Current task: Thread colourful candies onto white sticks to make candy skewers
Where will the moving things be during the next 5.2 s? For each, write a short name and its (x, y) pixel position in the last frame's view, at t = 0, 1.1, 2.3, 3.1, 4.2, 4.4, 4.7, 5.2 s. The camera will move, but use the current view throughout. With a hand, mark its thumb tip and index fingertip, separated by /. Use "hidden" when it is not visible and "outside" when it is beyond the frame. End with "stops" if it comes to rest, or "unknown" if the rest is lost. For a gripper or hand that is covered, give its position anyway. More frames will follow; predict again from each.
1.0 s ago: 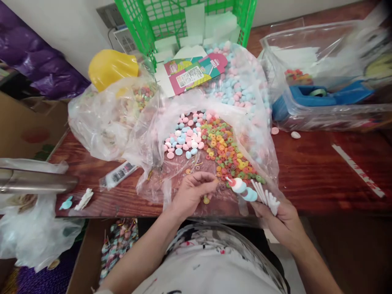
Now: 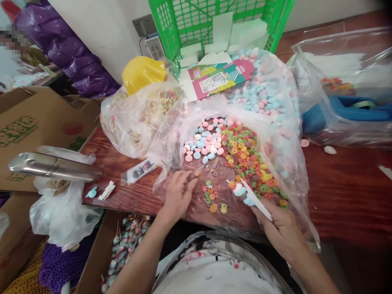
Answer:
bundle of white sticks: (258, 202) (259, 204) (264, 202) (263, 202) (266, 202) (266, 199) (266, 197) (256, 199)
red candy ring: (235, 187) hidden (238, 188) (236, 187) (238, 187) (238, 186) (238, 183) (227, 184)
orange candy ring: (232, 185) (231, 187) (237, 186) (236, 185) (234, 186) (234, 184) (235, 181) (225, 181)
pair of blue round candies: hidden hidden hidden hidden hidden hidden (212, 165) (218, 173)
left hand: (195, 180)/(196, 173) (179, 170)/(182, 169) (187, 188)/(191, 184) (193, 184)/(196, 181) (204, 160)/(210, 159) (209, 166)/(213, 164) (216, 166)/(217, 164) (220, 181)/(217, 167)
right hand: (258, 209)/(258, 219) (259, 212)/(264, 225) (257, 212)/(264, 224) (256, 213)/(256, 218) (258, 210)/(264, 224) (259, 208)/(265, 223) (258, 208)/(267, 224) (248, 209)/(251, 222)

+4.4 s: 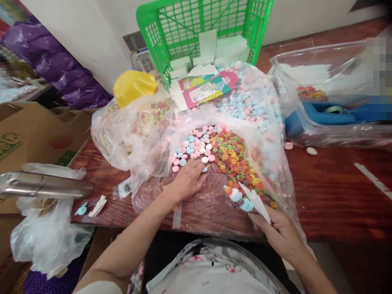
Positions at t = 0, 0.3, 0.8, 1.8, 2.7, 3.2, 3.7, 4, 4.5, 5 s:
bundle of white sticks: (257, 203) (257, 202) (247, 204) (230, 204) (245, 218) (251, 209) (258, 201) (233, 206) (222, 204) (222, 211)
mostly blue candy skewer: (239, 198) (241, 196) (231, 194) (217, 196) (227, 194) (271, 190) (335, 184) stops
mostly pink candy skewer: hidden hidden hidden hidden hidden hidden (239, 190) (216, 193) (208, 189) (209, 194)
red candy ring: (231, 192) (231, 189) (220, 191) hidden hidden hidden hidden hidden hidden hidden
orange candy ring: (228, 189) (229, 187) (221, 186) hidden hidden hidden (330, 177) stops
pair of blue round candies: hidden (206, 172) (213, 179) (211, 187) (223, 182) (265, 177) (326, 171) stops
pink and blue candy pair: hidden hidden hidden hidden hidden hidden hidden (188, 165) (194, 175) (198, 182)
left hand: (203, 174)/(206, 172) (208, 174)/(209, 171) (211, 189)/(208, 176) (200, 184)/(208, 188) (213, 172)/(221, 185) (177, 168)/(181, 166) (189, 163)/(192, 167) (191, 166)/(193, 160) (198, 180)/(193, 171) (202, 187)/(201, 181)
right hand: (251, 214)/(259, 228) (251, 213)/(261, 229) (240, 215)/(245, 228) (221, 211)/(224, 226) (236, 223)/(227, 224) unknown

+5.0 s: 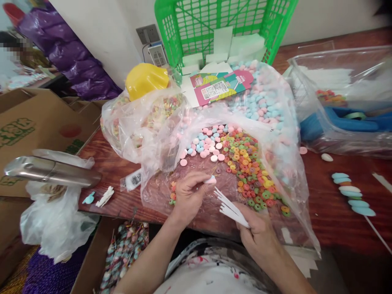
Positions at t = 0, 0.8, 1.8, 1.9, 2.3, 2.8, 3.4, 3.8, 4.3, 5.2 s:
bundle of white sticks: (233, 211) (250, 212) (270, 204) (264, 206) (267, 203) (261, 205) (252, 217) (249, 228) (241, 225) (262, 204)
mostly pink candy skewer: (219, 193) (234, 200) (253, 196) (249, 197) (250, 196) (245, 198) (238, 206) (236, 211) (232, 208) (247, 197)
pink and blue candy pair: (211, 180) (227, 189) (253, 196) (249, 198) (250, 196) (245, 198) (239, 207) (236, 211) (233, 208) (249, 200)
red candy ring: hidden hidden hidden hidden hidden hidden (221, 195) (209, 201) (210, 197) (244, 193)
left hand: (214, 185)/(214, 179) (229, 196)/(235, 185) (222, 186)/(231, 185) (218, 186)/(227, 179) (221, 190)/(223, 186) (219, 182)/(224, 177) (222, 196)/(220, 189) (212, 203)/(211, 200) (210, 199)/(214, 196) (228, 181)/(228, 178)
right hand: (242, 220)/(224, 207) (240, 217)/(237, 228) (255, 211)/(256, 223) (253, 212)/(255, 225) (253, 210)/(253, 222) (250, 213)/(252, 224) (247, 220)/(241, 224) (250, 229)/(235, 217) (254, 230)/(234, 214) (251, 210)/(243, 211)

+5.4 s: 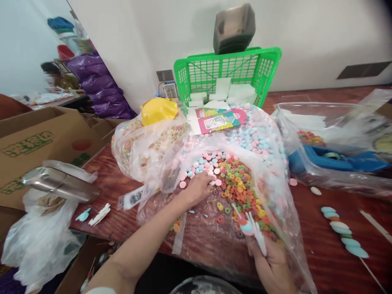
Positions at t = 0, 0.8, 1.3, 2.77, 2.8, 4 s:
bundle of white sticks: (258, 234) (254, 248) (255, 244) (230, 241) (232, 242) (250, 245)
mostly pink candy skewer: (245, 225) (244, 233) (242, 230) (217, 229) (219, 229) (235, 227)
pink and blue candy pair: (247, 228) (246, 234) (244, 234) (220, 233) (221, 233) (240, 233)
red candy ring: (243, 221) (238, 229) (238, 226) (216, 226) (217, 225) (236, 228)
pink and white candy pair: hidden (214, 167) (216, 187) (211, 216) (212, 216) (230, 219)
left hand: (212, 186)/(215, 185) (215, 181)/(218, 182) (220, 191)/(223, 186) (208, 224)/(214, 211) (208, 223)/(215, 212) (223, 210)/(220, 207)
right hand: (250, 238)/(247, 245) (254, 247)/(237, 235) (249, 244)/(241, 248) (223, 243)/(221, 257) (224, 243)/(223, 256) (250, 247)/(247, 257)

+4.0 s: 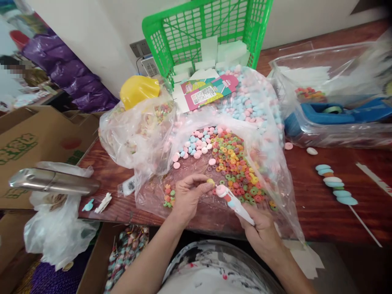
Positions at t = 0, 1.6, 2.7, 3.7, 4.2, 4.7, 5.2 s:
bundle of white sticks: (241, 211) (249, 214) outside outside (381, 249) (352, 247) (271, 222)
mostly pink candy skewer: (227, 197) (233, 196) (388, 213) (345, 207) (321, 206) (296, 206) (247, 205)
white oval candy: (312, 151) (312, 151) hidden hidden (212, 203) (199, 211) (210, 219)
pink round candy: (288, 146) (288, 146) (288, 146) (290, 145) (248, 167) (200, 193) (200, 193)
pink and blue candy pair: (232, 202) (238, 202) (379, 220) (343, 215) (320, 216) (297, 217) (251, 212)
red candy ring: (228, 198) (233, 197) (385, 214) (344, 208) (321, 208) (295, 208) (247, 206)
pink and white candy pair: (222, 191) (228, 191) outside (347, 200) (322, 198) (295, 196) (243, 198)
yellow candy ring: (211, 183) (223, 187) outside (350, 195) (322, 191) (293, 188) (239, 192)
left hand: (212, 184)/(210, 181) (206, 188)/(210, 179) (325, 155)/(324, 159) (290, 145)/(293, 145) (214, 201)/(217, 202) (196, 208)/(202, 203) (207, 224)/(211, 217)
right hand: (241, 212)/(238, 220) (247, 214)/(238, 218) (351, 219)/(347, 215) (326, 217)/(319, 216) unknown

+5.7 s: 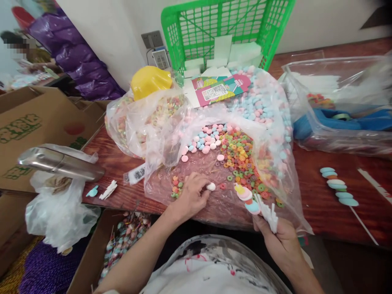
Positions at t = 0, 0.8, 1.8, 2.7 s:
bundle of white sticks: (268, 214) (249, 205) (252, 222) (240, 218)
mostly pink candy skewer: (248, 200) (235, 195) (231, 205) (221, 199)
pink and blue candy pair: (252, 207) (240, 201) (240, 214) (228, 209)
red candy ring: (249, 202) (235, 195) (234, 210) (224, 203)
pink and white candy pair: (244, 194) (231, 189) (230, 203) (219, 197)
yellow candy ring: (239, 189) (225, 186) (224, 200) (213, 193)
left hand: (208, 188)/(213, 188) (218, 194)/(215, 187) (223, 201)/(215, 189) (204, 187)/(203, 179)
right hand: (255, 218)/(254, 229) (247, 210)/(237, 210) (254, 225)/(244, 230) (236, 220)/(238, 233)

